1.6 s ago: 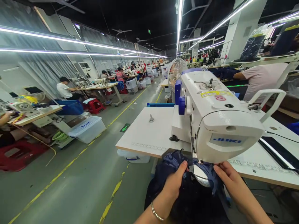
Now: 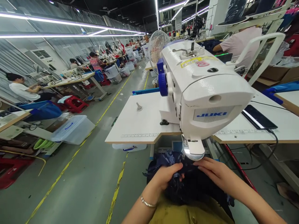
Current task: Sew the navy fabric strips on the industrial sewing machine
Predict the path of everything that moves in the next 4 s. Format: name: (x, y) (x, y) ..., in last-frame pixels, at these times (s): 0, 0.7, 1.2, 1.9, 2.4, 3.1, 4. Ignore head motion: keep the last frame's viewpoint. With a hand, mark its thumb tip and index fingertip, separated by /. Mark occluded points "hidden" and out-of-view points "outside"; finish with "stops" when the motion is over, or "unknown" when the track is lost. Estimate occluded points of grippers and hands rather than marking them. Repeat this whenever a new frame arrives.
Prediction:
bunch of navy fabric strips: (180, 177) (180, 170) (179, 164) (179, 160) (181, 163) stops
left hand: (183, 164)/(183, 172) (178, 163)/(179, 162) (186, 147)/(186, 143) (186, 142)/(186, 143) (188, 143)/(187, 145) (187, 143)/(185, 139) (188, 142)/(190, 142)
right hand: (201, 168)/(192, 163) (205, 160)/(202, 160) (195, 144)/(201, 141) (202, 123)/(201, 126) (199, 113)/(201, 116) (204, 137)/(202, 140) (205, 143)/(203, 143)

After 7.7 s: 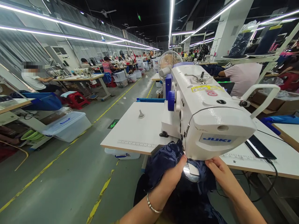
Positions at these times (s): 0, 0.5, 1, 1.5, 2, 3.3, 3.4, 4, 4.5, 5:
bunch of navy fabric strips: (178, 177) (175, 179) (168, 179) (165, 180) (155, 185) (165, 186) (168, 188) (176, 180) (179, 180) (179, 180)
left hand: (185, 155)/(183, 156) (175, 155)/(175, 155) (159, 154)/(163, 157) (143, 152)/(146, 153) (144, 158)/(143, 163) (161, 158)/(163, 159) (172, 174)/(176, 174) (185, 160)/(184, 155) (190, 160)/(187, 156) (189, 158)/(188, 155)
right hand: (206, 160)/(204, 161) (203, 160)/(198, 155) (201, 159)/(196, 156) (206, 167)/(204, 168) (233, 212)/(231, 211) (213, 195)/(222, 205) (201, 195)/(213, 207) (202, 158)/(208, 167) unknown

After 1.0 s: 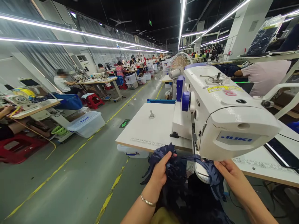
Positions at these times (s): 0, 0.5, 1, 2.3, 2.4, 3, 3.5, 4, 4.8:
bunch of navy fabric strips: (180, 177) (177, 178) (166, 182) (178, 182) (181, 185) (188, 178) (191, 178) (192, 178) (193, 182)
left hand: (171, 152)/(174, 155) (155, 149)/(157, 151) (155, 155)/(155, 159) (173, 156)/(175, 157) (185, 172)/(188, 173) (198, 159)/(196, 155) (204, 159)/(199, 155) (202, 158)/(200, 156) unknown
right hand: (215, 159)/(209, 157) (220, 169)/(218, 169) (251, 221)/(248, 220) (229, 196)/(238, 208) (216, 195)/(229, 209) (216, 159)/(223, 169) unknown

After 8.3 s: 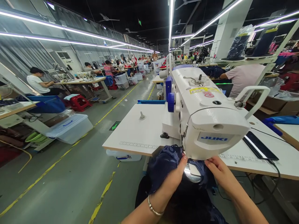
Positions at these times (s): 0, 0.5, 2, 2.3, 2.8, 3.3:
bunch of navy fabric strips: (178, 180) (176, 180) (172, 193) (176, 198) (171, 191) (169, 194)
left hand: (186, 156)/(185, 154) (182, 158)/(183, 157) (169, 166)/(178, 173) (180, 181)/(188, 196) (170, 173)/(174, 178) (183, 186)/(182, 183)
right hand: (204, 160)/(204, 161) (204, 159)/(199, 157) (226, 210)/(226, 211) (201, 195)/(195, 183) unknown

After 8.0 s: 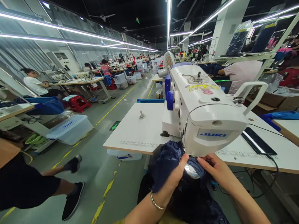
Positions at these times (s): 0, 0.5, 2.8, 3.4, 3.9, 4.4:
bunch of navy fabric strips: (180, 177) (180, 180) (178, 170) (174, 172) (173, 177) (173, 191)
right hand: (199, 158)/(198, 159) (203, 158)/(200, 159) (204, 158)/(202, 157) (203, 157)/(200, 153) unknown

